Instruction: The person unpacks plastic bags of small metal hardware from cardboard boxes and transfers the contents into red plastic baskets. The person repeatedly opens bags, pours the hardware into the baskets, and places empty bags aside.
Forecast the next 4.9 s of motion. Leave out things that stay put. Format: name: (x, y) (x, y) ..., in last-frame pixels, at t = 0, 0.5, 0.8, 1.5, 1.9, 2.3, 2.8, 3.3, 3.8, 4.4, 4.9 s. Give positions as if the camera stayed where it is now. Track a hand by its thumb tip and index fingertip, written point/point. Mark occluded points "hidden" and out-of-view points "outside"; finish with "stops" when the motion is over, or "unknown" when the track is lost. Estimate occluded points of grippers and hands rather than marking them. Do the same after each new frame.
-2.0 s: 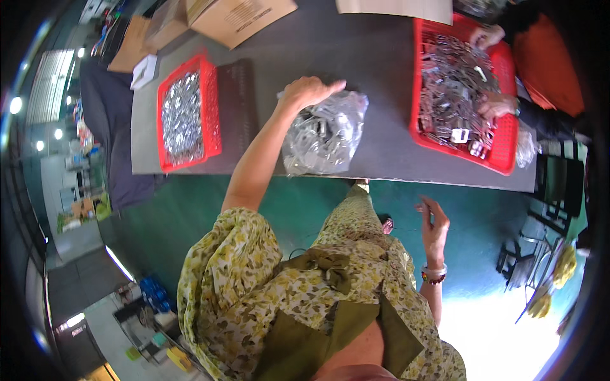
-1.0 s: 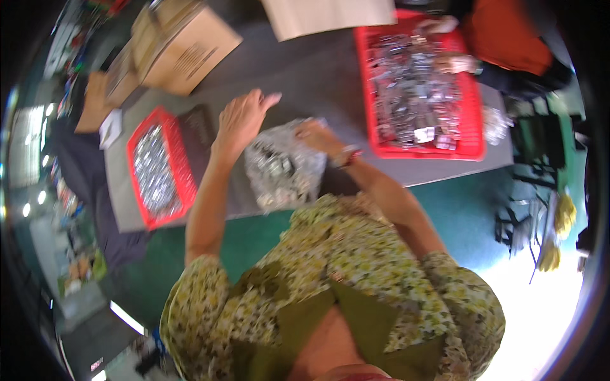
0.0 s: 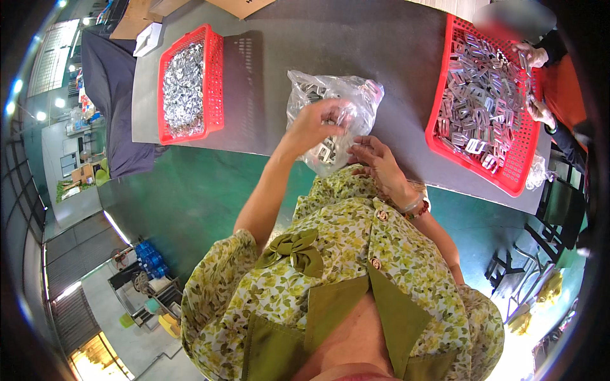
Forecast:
left hand: (343, 133)/(350, 106) (358, 99)/(366, 85) (306, 110)/(328, 112) (269, 111)/(268, 107) (283, 107)/(284, 94) (284, 108)/(283, 104) (275, 150)/(272, 149) (288, 154)/(300, 141) (283, 130)/(284, 127) (298, 139)/(306, 110) (337, 160)/(333, 153)
right hand: (355, 146)/(354, 142) (347, 133)/(346, 121) (356, 143)/(343, 137) (380, 121)/(379, 117) (388, 123)/(386, 118) (307, 128)/(297, 100) (290, 147)/(280, 146) (303, 168)/(303, 164) (329, 175)/(332, 173) (418, 196)/(409, 185) (424, 194)/(419, 188)

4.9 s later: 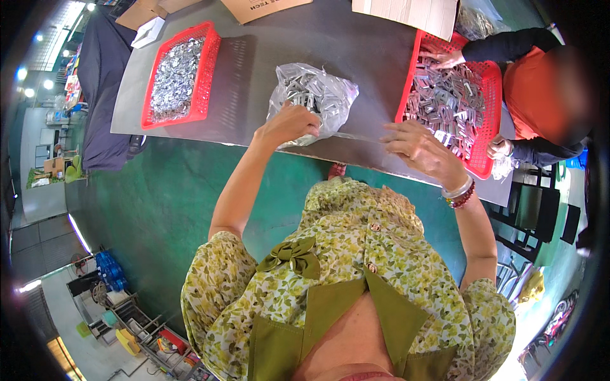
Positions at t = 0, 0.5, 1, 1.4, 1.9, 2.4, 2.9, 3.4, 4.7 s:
small clear plastic bag of metal buckles: (313, 101) (311, 104) (315, 109) (315, 115) (326, 103) (355, 100) stops
strip of clear tape: (355, 137) (405, 129) (426, 111) (439, 128) (487, 171) (459, 190) (488, 194) (504, 200) (513, 203)
left hand: (315, 136)/(312, 133) (295, 124)/(295, 121) (289, 137)/(288, 136) (281, 153)/(280, 152) (311, 109)/(328, 71) (432, 167)/(434, 163) (474, 196)/(491, 177) (499, 185)/(507, 176) (508, 209)/(526, 183)
right hand: (396, 154)/(390, 148) (455, 171)/(456, 167) (506, 122)/(499, 141) (531, 131)/(522, 128) (544, 183)/(533, 200) (481, 221)/(500, 206) (490, 203)/(482, 174) (505, 203)/(513, 190) (516, 211)/(513, 199)

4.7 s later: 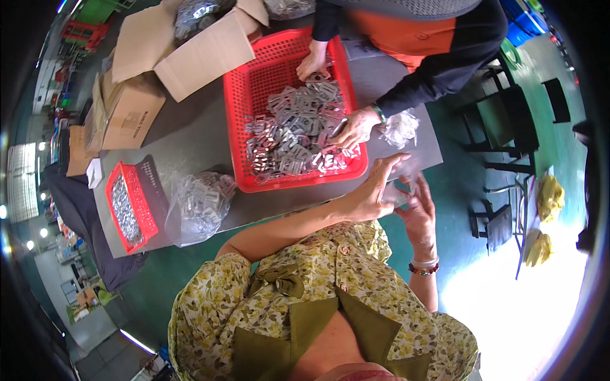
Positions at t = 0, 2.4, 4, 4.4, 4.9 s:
small clear plastic bag of metal buckles: (200, 206) (200, 206) (200, 206) (235, 139) (221, 118)
left hand: (392, 202)/(406, 155) (230, 281)/(230, 277) (192, 175)/(184, 157) (232, 142)/(218, 112) (217, 157)/(200, 137)
right hand: (412, 195)/(415, 171) (204, 252)/(198, 247) (336, 251)/(337, 248) (354, 229)/(354, 228) (260, 120)/(257, 93)

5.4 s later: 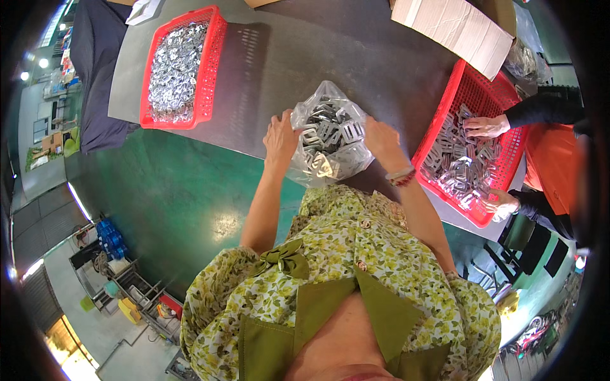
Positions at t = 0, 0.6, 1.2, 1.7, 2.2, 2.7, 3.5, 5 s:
small clear plastic bag of metal buckles: (328, 135) (345, 129) (342, 126) (344, 129) (344, 129) (344, 129) (343, 132) (358, 146)
flat slotted metal buckle: hidden hidden hidden (476, 184) (459, 188) (333, 112) hidden hidden
left hand: (300, 128)/(289, 114) (266, 87)/(276, 94) (298, 89)/(298, 90) (257, 109)/(244, 91) (460, 186)/(455, 195) (340, 117)/(340, 109) (326, 109)/(327, 111) (331, 124)/(329, 105)
right hand: (369, 131)/(370, 125) (371, 154)/(374, 143) (451, 177)/(459, 176) (469, 180)/(469, 175) (475, 209)/(474, 196) (476, 187)/(475, 180) (449, 169)/(448, 155) (434, 152)/(429, 133)

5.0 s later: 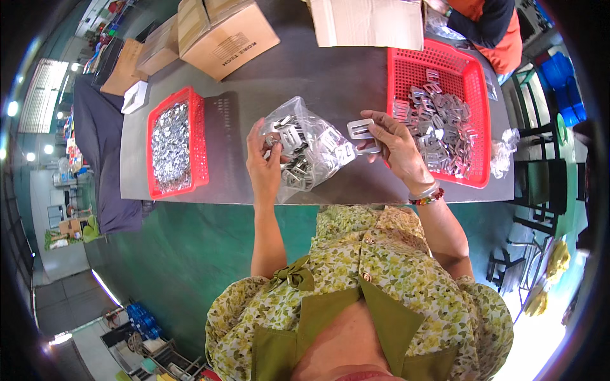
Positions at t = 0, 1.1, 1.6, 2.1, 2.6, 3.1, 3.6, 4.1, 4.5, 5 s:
small clear plastic bag of metal buckles: (303, 150) (298, 150) (279, 130) (270, 151) (306, 145) stops
large clear plastic bag of metal buckles: outside outside outside outside outside outside outside (369, 9) (372, 12) outside
left hand: (281, 143)/(273, 129) (271, 148)/(261, 135) (234, 122)/(235, 119) (229, 155)/(231, 154) (317, 7)/(318, 1) outside/(330, 4) outside outside outside/(327, 6) outside
right hand: (370, 125)/(363, 115) (334, 197)/(328, 172) (320, 181)/(314, 174) (313, 143)/(303, 136) (394, 0)/outside (390, 1)/(395, 7) (393, 3)/(397, 9) (394, 2)/outside outside/(411, 6) outside

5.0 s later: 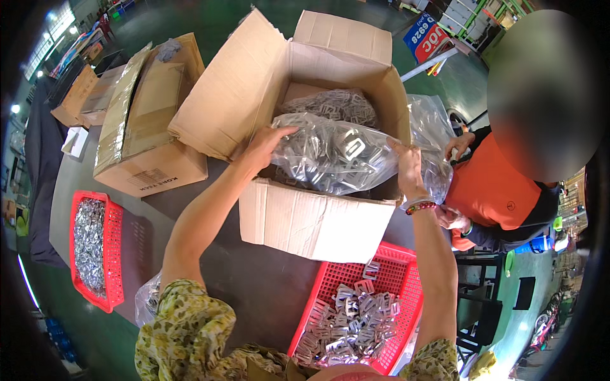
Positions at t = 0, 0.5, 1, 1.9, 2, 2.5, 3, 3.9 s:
large clear plastic bag of metal buckles: (334, 154) (339, 171) (228, 362) (257, 334) (257, 334) (257, 330) (264, 355) (269, 348)
left hand: (296, 128)/(296, 132) (249, 134)/(252, 117) (186, 333)/(190, 320) (247, 276)/(238, 253) (257, 261)/(244, 246) (274, 273)/(268, 276) (261, 327)/(258, 330) (245, 296)/(245, 290)
right hand: (392, 137)/(388, 144) (454, 183)/(448, 174) outside (292, 379)/(279, 371) (302, 378)/(292, 369) (291, 366)/(286, 358) (298, 370)/(298, 364) (299, 373)/(302, 368)

